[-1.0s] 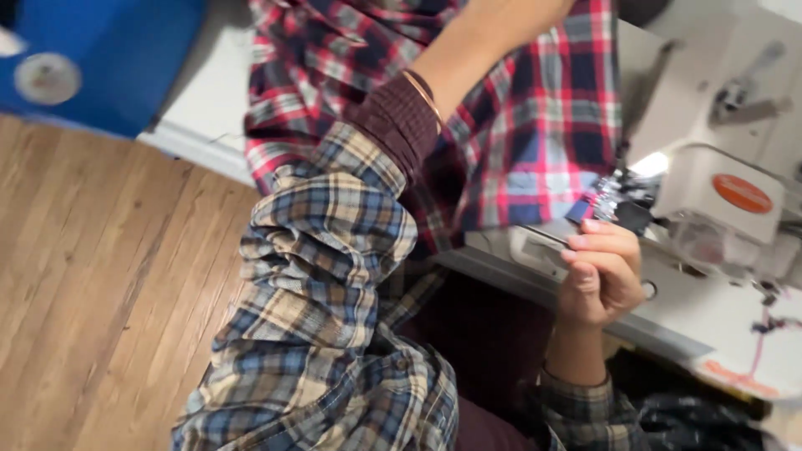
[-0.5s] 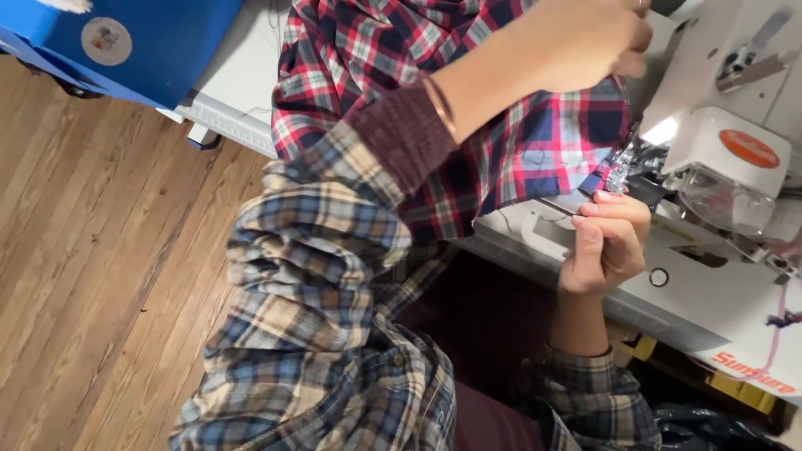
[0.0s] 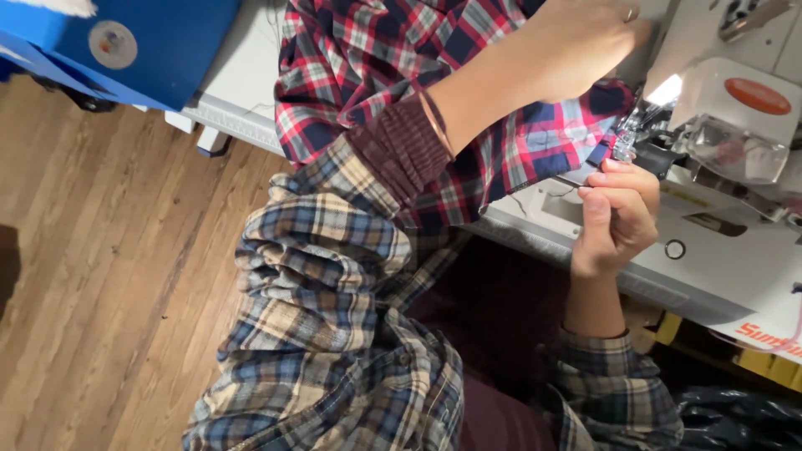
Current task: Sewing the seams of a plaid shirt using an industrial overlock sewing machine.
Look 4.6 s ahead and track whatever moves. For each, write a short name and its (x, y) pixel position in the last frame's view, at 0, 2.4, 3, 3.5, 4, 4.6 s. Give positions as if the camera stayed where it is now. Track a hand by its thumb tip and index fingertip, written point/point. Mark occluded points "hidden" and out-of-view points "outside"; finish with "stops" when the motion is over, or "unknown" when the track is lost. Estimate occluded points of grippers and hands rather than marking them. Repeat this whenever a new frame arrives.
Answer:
red and navy plaid shirt: (432, 81) (427, 93) (438, 79) (451, 61) (436, 51) (430, 45)
left hand: (607, 50)/(624, 38) (548, 109)/(558, 107) (548, 102)/(560, 99) (578, 84)/(594, 84) (604, 135)/(637, 103) (598, 109)/(647, 62)

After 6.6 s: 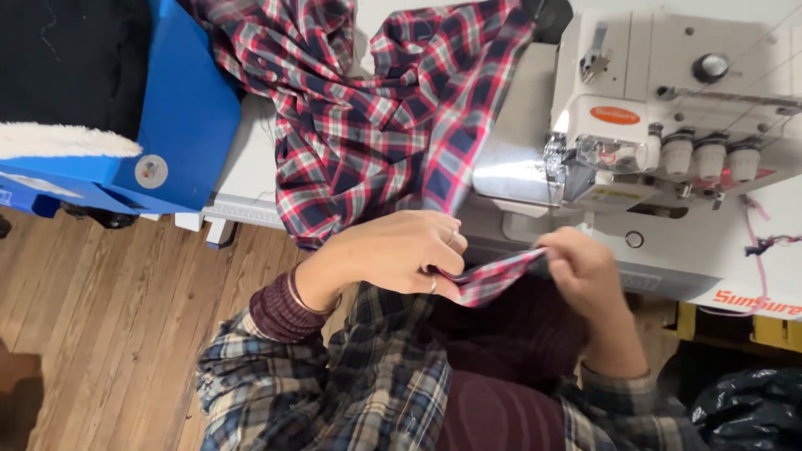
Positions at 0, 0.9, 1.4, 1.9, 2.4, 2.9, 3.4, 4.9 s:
red and navy plaid shirt: (382, 125) (392, 152) (382, 148) (381, 154) (354, 198) (336, 200) (356, 145) (365, 160)
left hand: (456, 306)/(429, 271) (513, 346)/(510, 331) (499, 304)/(485, 281) (477, 327)/(466, 297) (356, 130)/(366, 117) (366, 157)/(370, 147) (479, 188)/(503, 182) (489, 210)/(490, 197)
right hand: (550, 248)/(542, 239) (617, 209)/(601, 195) (620, 206)/(609, 199) (636, 205)/(623, 201) outside/(507, 450) (482, 360)/(475, 348) (481, 221)/(506, 200) (528, 223)/(533, 217)

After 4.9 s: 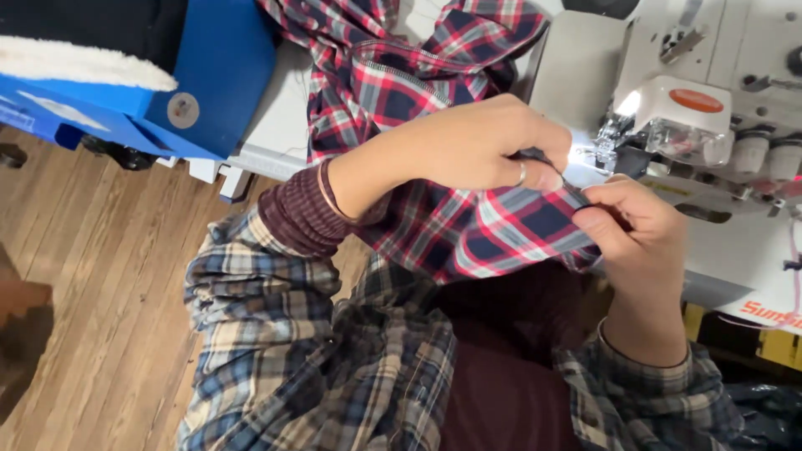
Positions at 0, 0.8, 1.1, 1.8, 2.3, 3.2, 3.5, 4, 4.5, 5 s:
red and navy plaid shirt: (420, 125) (459, 169) (461, 169) (460, 176) (460, 176) (452, 173) (452, 170) (459, 151) (432, 166) (413, 177)
left hand: (552, 187)/(553, 173) (482, 121)/(483, 115) (461, 123)/(467, 122) (460, 122)/(458, 134) (457, 123)/(447, 132) (447, 127)/(445, 138) (452, 129)/(456, 138) (531, 113)/(534, 92) unknown
right hand: (580, 211)/(587, 205) (590, 235)/(604, 226) (612, 227)/(634, 230) (626, 248)/(629, 262) (636, 244)/(634, 264) (630, 253)/(630, 270) (631, 254)/(634, 270) (624, 248)/(631, 243) (476, 290)/(486, 287) (520, 292)/(504, 290)

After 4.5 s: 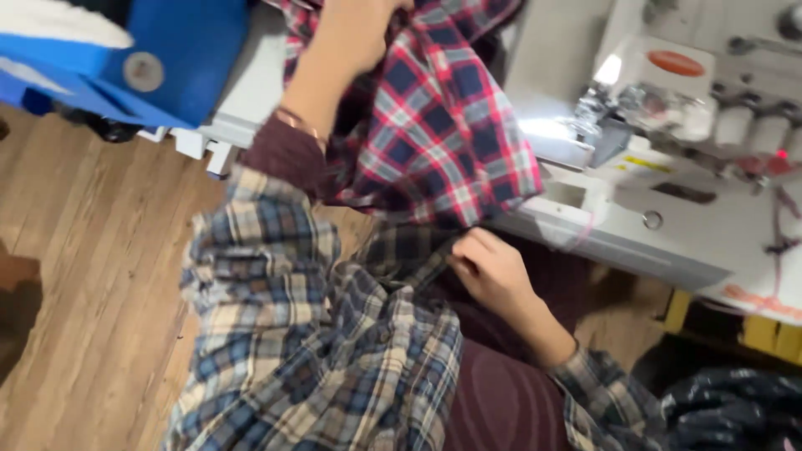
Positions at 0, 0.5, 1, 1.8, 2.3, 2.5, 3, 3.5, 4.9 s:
red and navy plaid shirt: (394, 129) (380, 140) (376, 153) (392, 164) (395, 166) (398, 169) (384, 129) (398, 109) (403, 111)
right hand: (453, 257)/(464, 255) (500, 255)/(485, 253) (460, 211)/(465, 189) (475, 212)/(464, 202) (483, 214)/(470, 207) (483, 221)/(467, 216) (551, 268)/(550, 262) (763, 113)/(795, 90) (735, 96)/(758, 89)

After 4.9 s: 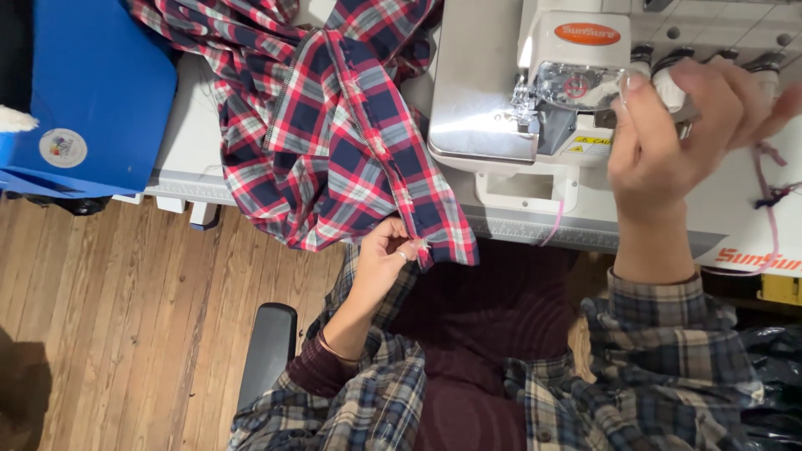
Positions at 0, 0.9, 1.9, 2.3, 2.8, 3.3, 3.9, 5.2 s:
red and navy plaid shirt: (338, 132) (327, 146) (326, 149) (325, 142) (298, 112) (301, 125) (367, 168) (375, 154)
left hand: (416, 242)/(412, 237) (429, 240)/(432, 246) (318, 116)/(313, 108) (382, 159)/(378, 152) (436, 170)/(436, 168) (437, 262)/(470, 262) (460, 112)/(461, 89) (397, 203)/(390, 183)
right hand: (625, 94)/(638, 89) (626, 80)/(652, 66) (429, 228)/(438, 193) (550, 213)/(547, 217) (498, 235)/(495, 223) (508, 317)/(492, 296) (611, 236)/(607, 214) (637, 170)/(635, 158)

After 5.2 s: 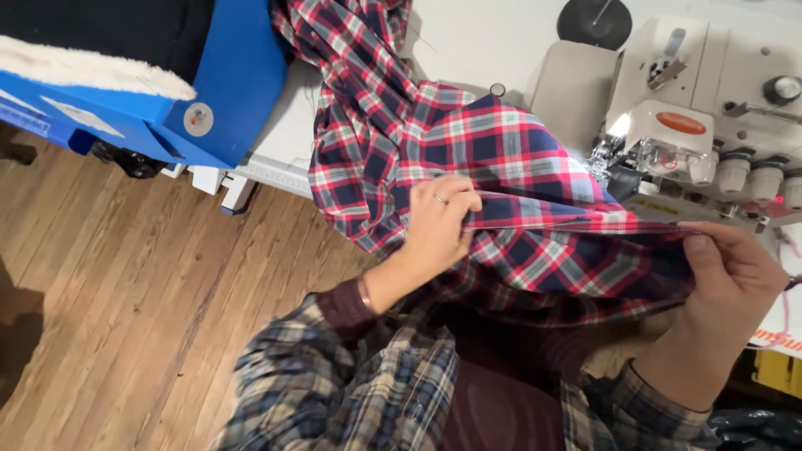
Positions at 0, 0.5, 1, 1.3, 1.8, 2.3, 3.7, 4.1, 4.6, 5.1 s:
red and navy plaid shirt: (464, 175) (441, 171) (440, 171) (437, 170) (438, 170) (442, 172) (418, 144) (438, 143) (433, 154) (431, 162)
left hand: (469, 222)/(477, 200) (461, 202)/(473, 176) (450, 213)/(466, 209) (451, 233)/(468, 210) (445, 216)/(448, 207) (443, 204)/(444, 205) (588, 145)/(582, 138) (584, 156)/(579, 151) (580, 167)/(573, 161) (577, 169)/(574, 162)
right hand: (691, 238)/(692, 227) (532, 214)/(546, 208) (603, 235)/(615, 240) (604, 241)/(618, 244) (606, 241)/(621, 245) (612, 244)/(623, 249) (543, 272)/(535, 256) (628, 226)/(638, 213) (665, 173)/(655, 168) (670, 163)/(663, 175)

